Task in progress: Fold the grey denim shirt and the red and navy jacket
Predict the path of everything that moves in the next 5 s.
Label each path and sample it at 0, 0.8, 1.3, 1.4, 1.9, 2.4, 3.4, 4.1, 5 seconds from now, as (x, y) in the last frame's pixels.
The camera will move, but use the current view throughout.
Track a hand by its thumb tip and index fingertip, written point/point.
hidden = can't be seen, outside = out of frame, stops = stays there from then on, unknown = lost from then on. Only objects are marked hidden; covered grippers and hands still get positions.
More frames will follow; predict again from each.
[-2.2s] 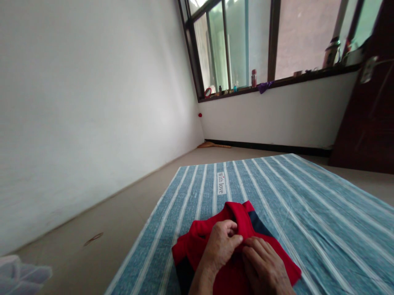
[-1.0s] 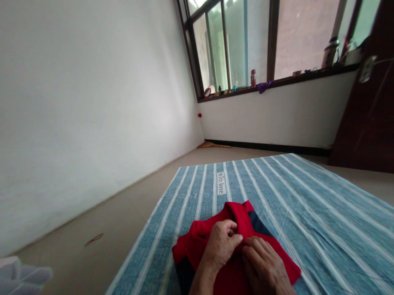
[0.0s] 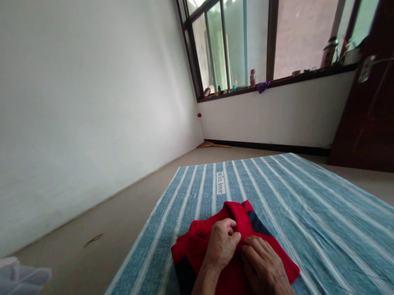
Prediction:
red and navy jacket: (236, 249) (236, 249) (236, 249) (236, 249) (236, 250) (236, 250) (231, 262) (233, 271) (233, 272)
left hand: (238, 237)/(241, 234) (239, 240)/(239, 236) (236, 242)/(242, 237) (236, 242)/(242, 236) (236, 241)/(241, 237) (236, 243)/(239, 242) (216, 222)/(217, 219) (199, 226)/(202, 221) (197, 224)/(201, 216)

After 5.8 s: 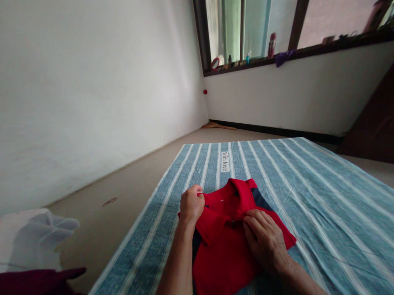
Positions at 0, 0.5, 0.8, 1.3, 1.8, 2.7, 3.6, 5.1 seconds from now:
right hand: (247, 223)/(242, 223) (247, 224)/(242, 224) (247, 224)/(242, 224) (215, 229)/(219, 215) (219, 229)/(219, 225) (218, 224)/(217, 219) (234, 189)/(224, 185) (225, 202)/(220, 194)

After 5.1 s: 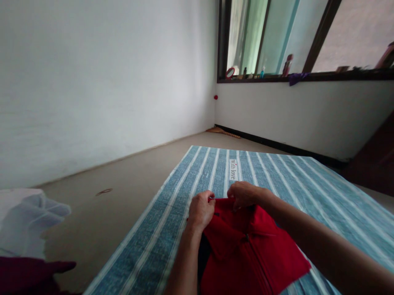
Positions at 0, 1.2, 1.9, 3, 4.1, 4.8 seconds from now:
left hand: (213, 201)/(215, 197) (215, 199)/(218, 197) (211, 200)/(211, 196) (235, 202)/(239, 206) (255, 216)/(251, 214) (258, 210)/(253, 212)
right hand: (235, 211)/(230, 202) (236, 201)/(234, 199) (233, 187)/(237, 190) (256, 233)/(254, 221) (258, 233)/(254, 220) (258, 239)/(254, 223)

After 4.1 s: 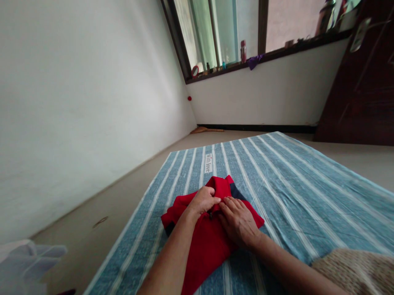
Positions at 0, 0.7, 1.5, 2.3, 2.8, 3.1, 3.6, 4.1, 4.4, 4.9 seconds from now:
left hand: (218, 201)/(213, 201) (221, 196)/(214, 199) (221, 188)/(220, 190) (214, 187)/(213, 180) (187, 214)/(185, 204) (173, 231)/(169, 223) (175, 235)/(170, 227) stops
right hand: (221, 214)/(218, 205) (218, 219)/(215, 207) (219, 219)/(215, 208) (219, 220)/(215, 209) (220, 221)/(216, 210) stops

